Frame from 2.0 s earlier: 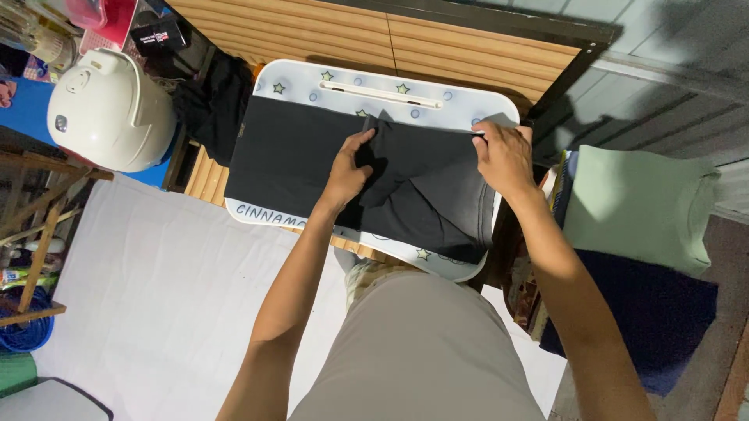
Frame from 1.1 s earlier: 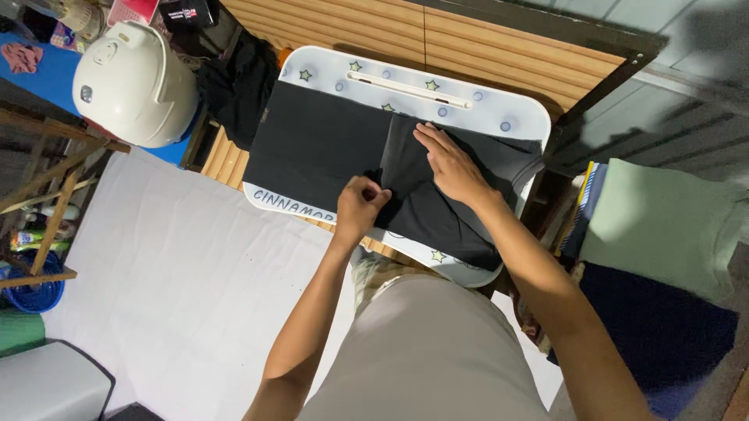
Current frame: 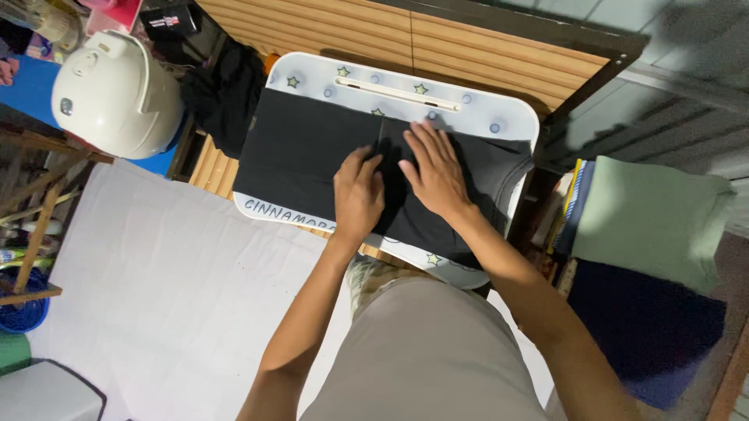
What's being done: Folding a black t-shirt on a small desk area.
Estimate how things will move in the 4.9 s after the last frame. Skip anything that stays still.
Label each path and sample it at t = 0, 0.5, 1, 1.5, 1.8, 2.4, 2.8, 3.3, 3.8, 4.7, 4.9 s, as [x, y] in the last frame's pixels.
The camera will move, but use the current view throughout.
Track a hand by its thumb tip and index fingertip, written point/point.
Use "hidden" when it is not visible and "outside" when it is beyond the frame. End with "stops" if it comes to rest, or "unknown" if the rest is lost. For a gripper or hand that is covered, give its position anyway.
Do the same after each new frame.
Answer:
black t-shirt with logo: [377, 173] [374, 172] [366, 168] [357, 165] [358, 168] [355, 167] [347, 172] [329, 181] [324, 175] [324, 175] [346, 175]
left hand: [378, 178]/[378, 158] [421, 170]/[416, 138] [332, 150]/[327, 126] [304, 133]/[298, 110] [284, 124]/[283, 100] [240, 132]/[260, 130] [237, 159]/[238, 134] [201, 164]/[207, 118] [199, 159]/[201, 106] [230, 167]/[224, 106] [267, 173]/[268, 115]
right hand: [399, 168]/[407, 133] [451, 167]/[465, 133] [447, 163]/[461, 126] [389, 149]/[391, 127] [321, 155]/[333, 122] [282, 159]/[291, 128] [248, 148]/[259, 108] [254, 183]/[265, 121] [244, 183]/[255, 119] [245, 235]/[238, 214] [282, 189]/[282, 177]

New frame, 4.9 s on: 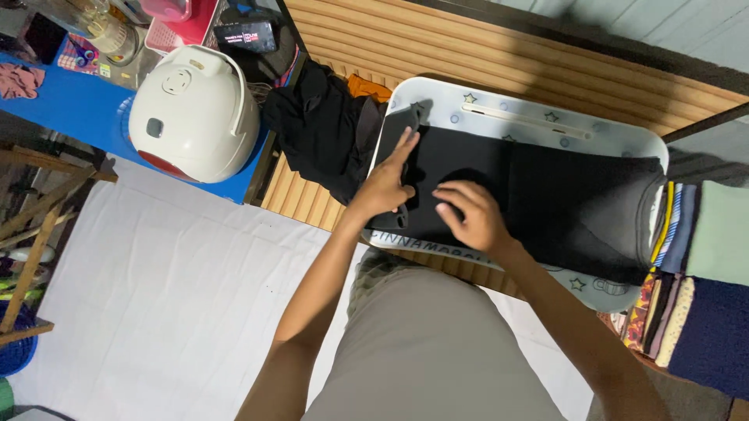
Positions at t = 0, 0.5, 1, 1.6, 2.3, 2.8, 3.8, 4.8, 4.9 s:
black t-shirt with logo: [509, 199] [517, 197] [523, 198] [520, 192] [514, 194] [491, 188] [474, 197] [523, 194] [530, 196]
left hand: [406, 193]/[416, 133] [443, 191]/[447, 149] [455, 152]/[443, 124] [457, 159]/[445, 132] [429, 164]/[414, 138] [403, 161]/[389, 136] [349, 183]/[356, 159] [522, 205]/[503, 137] [542, 201]/[534, 141]
right hand: [436, 211]/[435, 198] [510, 184]/[512, 170] [533, 182]/[539, 163] [528, 181]/[535, 159] [522, 181]/[528, 161] [496, 178]/[503, 156] [477, 190]/[488, 163] [536, 162]/[488, 175] [548, 165]/[505, 182]

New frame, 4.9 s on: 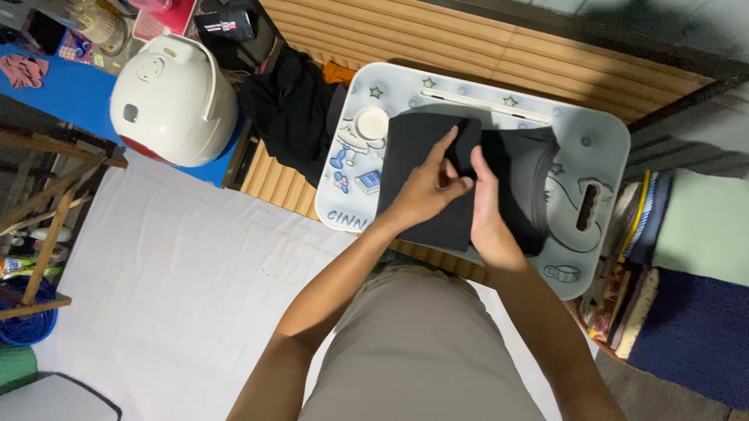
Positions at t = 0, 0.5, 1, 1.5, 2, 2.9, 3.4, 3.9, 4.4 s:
black t-shirt with logo: [462, 181] [498, 191] [502, 183] [506, 185] [504, 186] [510, 181] [498, 184] [483, 183] [485, 167]
left hand: [467, 186]/[454, 126] [454, 191]/[443, 156] [462, 188]/[451, 153] [494, 167]/[492, 135] [483, 150]/[468, 123] [461, 189]/[454, 159] [466, 153]/[457, 127] [438, 142]/[419, 134] [427, 129]/[424, 120]
right hand: [484, 149]/[444, 169] [557, 168]/[522, 167] [576, 156]/[541, 159] [554, 162]/[562, 137] [529, 162]/[554, 128] [533, 216]/[553, 182] [524, 164]/[540, 133] [544, 141]/[559, 113] [551, 117]/[550, 103]

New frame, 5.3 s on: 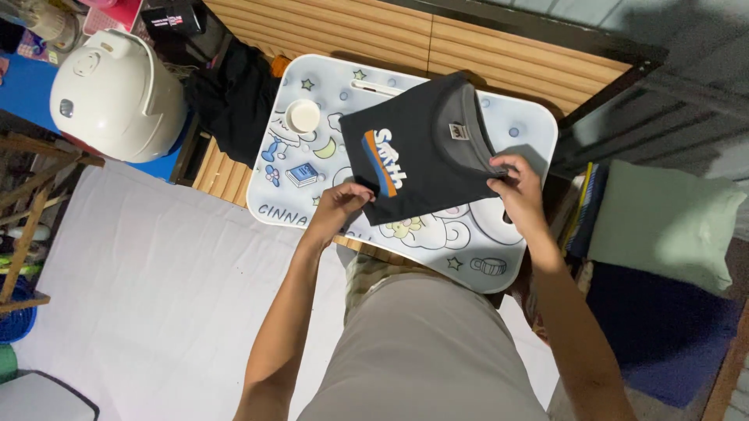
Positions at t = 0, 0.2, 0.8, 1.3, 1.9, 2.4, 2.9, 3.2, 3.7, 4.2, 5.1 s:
black t-shirt with logo: [421, 150] [422, 159] [431, 166] [430, 186] [424, 182] [425, 181] [429, 181] stops
left hand: [367, 198]/[372, 197] [382, 222]/[388, 219] [400, 195]/[400, 166] [393, 214]/[393, 200] [367, 129]/[363, 127] [367, 126]/[370, 118] [368, 127]/[367, 109] [376, 143]/[370, 125] [417, 199]/[410, 163] [465, 261]/[482, 226] [393, 184]/[398, 158]
right hand: [490, 184]/[494, 164] [501, 169]/[496, 143] [397, 218]/[412, 183] [471, 161]/[475, 147] [488, 117]/[491, 112] [494, 121]/[490, 107] [493, 122]/[497, 116] [469, 172]/[471, 149] [490, 182]/[506, 171] [497, 182]/[501, 182] [472, 176]/[480, 148]

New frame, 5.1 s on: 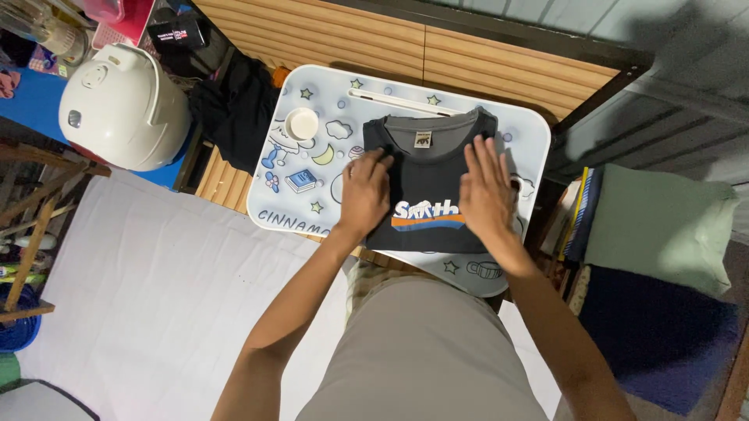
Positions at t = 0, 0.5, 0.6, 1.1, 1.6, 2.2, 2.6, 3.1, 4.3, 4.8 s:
black t-shirt with logo: [428, 182] [428, 184] [427, 184] [429, 186] [428, 185] [427, 188] [430, 185] [393, 177] [403, 175] [393, 180]
left hand: [387, 183]/[392, 158] [397, 178]/[384, 147] [409, 195]/[397, 160] [428, 221]/[417, 180] [380, 190]/[374, 171] [376, 202]/[361, 213] [385, 238]/[361, 248] [313, 181]/[309, 185] [361, 178]/[335, 149] [341, 192]/[327, 205]
right hand: [466, 175]/[472, 147] [455, 184]/[480, 155] [458, 186]/[481, 156] [460, 201]/[483, 170] [481, 203]/[491, 183] [484, 202]/[489, 188] [485, 179]/[490, 163] [455, 153]/[460, 135] [466, 200]/[460, 174] [452, 193]/[452, 176]

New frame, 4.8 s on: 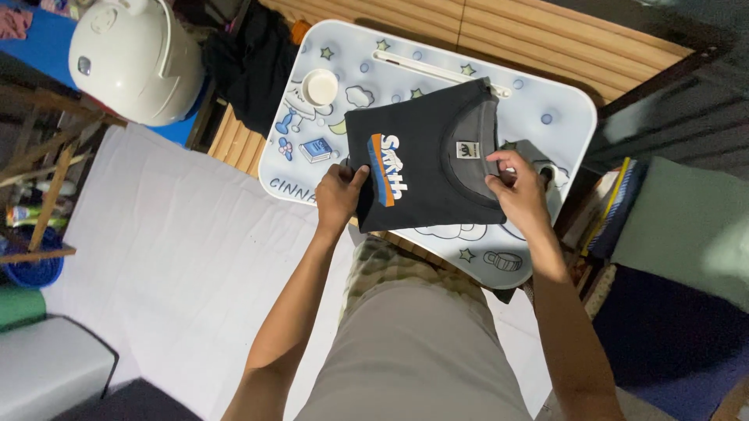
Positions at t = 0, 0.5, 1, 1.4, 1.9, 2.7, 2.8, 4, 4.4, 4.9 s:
black t-shirt with logo: [424, 159] [421, 180] [413, 238] [413, 297] [510, 368] [732, 300] outside [711, 239] [729, 246] [697, 234]
left hand: [366, 167]/[351, 180] [363, 202]/[344, 162] [354, 277]/[347, 218] [346, 330]/[338, 267] [421, 372]/[438, 312] [608, 297]/[653, 247] [654, 269]/[716, 213] [619, 242]/[656, 196] [672, 214]/[679, 180] [676, 223]/[679, 185]
right hand: [487, 178]/[489, 159] [478, 210]/[485, 175] [472, 264]/[465, 213] [480, 327]/[472, 267] outside/[601, 371] outside outside outside outside [692, 228]/[732, 195]

